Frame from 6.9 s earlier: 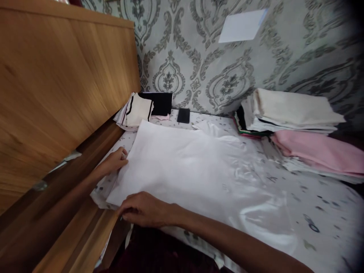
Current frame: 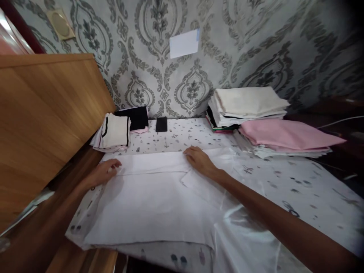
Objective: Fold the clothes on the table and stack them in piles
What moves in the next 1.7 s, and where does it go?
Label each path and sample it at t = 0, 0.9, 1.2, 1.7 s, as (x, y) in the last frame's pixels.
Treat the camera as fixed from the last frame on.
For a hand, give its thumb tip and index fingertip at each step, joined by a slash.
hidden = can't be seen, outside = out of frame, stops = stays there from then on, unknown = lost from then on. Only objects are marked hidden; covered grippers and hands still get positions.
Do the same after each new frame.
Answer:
left hand: (115, 169)/(120, 167) (121, 154)/(117, 154) (118, 157)/(117, 152) (139, 176)/(140, 163)
right hand: (187, 155)/(183, 155) (187, 154)/(185, 148) (185, 155)/(183, 148) (167, 177)/(161, 168)

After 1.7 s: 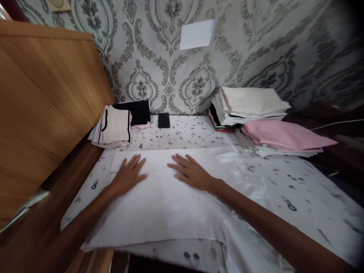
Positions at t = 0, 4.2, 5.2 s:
white shirt: (182, 197) (177, 173) (181, 173)
left hand: (145, 174)/(145, 160) (172, 164)/(168, 160) (195, 161)/(191, 161)
right hand: (175, 175)/(168, 165) (274, 190)/(264, 179) (279, 194)/(267, 184)

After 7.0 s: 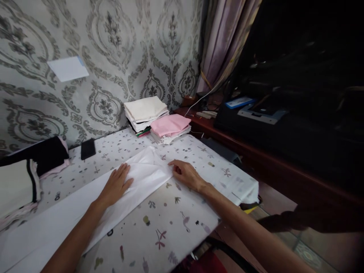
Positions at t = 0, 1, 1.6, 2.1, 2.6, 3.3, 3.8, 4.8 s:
white shirt: (108, 201) (111, 200) (112, 201) (115, 198) (112, 198) (111, 196) (113, 193) (124, 187)
left hand: (132, 179)/(130, 166) (99, 221)/(102, 201) (52, 255)/(54, 231) (3, 243)/(9, 236) (10, 235)/(4, 237) (11, 231)/(9, 227) (63, 184)/(62, 181) (103, 170)/(102, 174)
right hand: (176, 171)/(168, 166) (119, 179)/(117, 171) (118, 185)/(116, 175) outside outside outside (74, 240)/(71, 236) (118, 214)/(109, 206)

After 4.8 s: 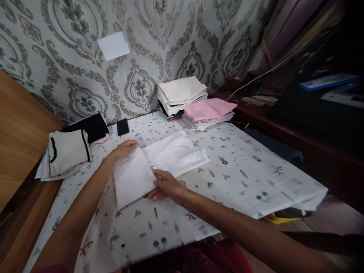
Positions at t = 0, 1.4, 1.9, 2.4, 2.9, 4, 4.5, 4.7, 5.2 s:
left hand: (140, 146)/(138, 150) (122, 157)/(123, 156) (122, 157)/(123, 158) (137, 176)/(138, 163) (140, 181)/(137, 165) (143, 185)/(142, 170) (115, 156)/(118, 154) (116, 157)/(118, 157) (127, 180)/(127, 168)
right hand: (154, 184)/(146, 176) (140, 165)/(140, 161) (141, 168)/(142, 164) (145, 167)/(145, 161) (144, 175)/(140, 162) (136, 160)/(134, 158) (129, 169)/(131, 158) stops

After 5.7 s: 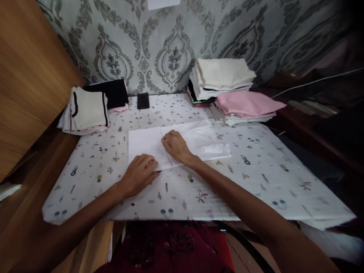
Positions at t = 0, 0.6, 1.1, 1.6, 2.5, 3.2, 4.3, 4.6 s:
white shirt: (175, 147) (177, 146) (177, 145) (187, 143) (202, 138) (203, 135) (198, 141) (196, 141)
left hand: (158, 171)/(157, 166) (161, 166)/(165, 168) (130, 150)/(127, 143) (154, 129)/(149, 130) (226, 135)/(219, 125) (228, 156)/(224, 141) (184, 118)/(180, 121) (182, 118)/(180, 122)
right hand: (162, 139)/(161, 141) (161, 142)/(161, 138) (152, 141)/(150, 133) (168, 123)/(159, 123) (252, 115)/(214, 118) (219, 123)/(217, 119) (199, 134)/(201, 125) (198, 134)/(201, 125)

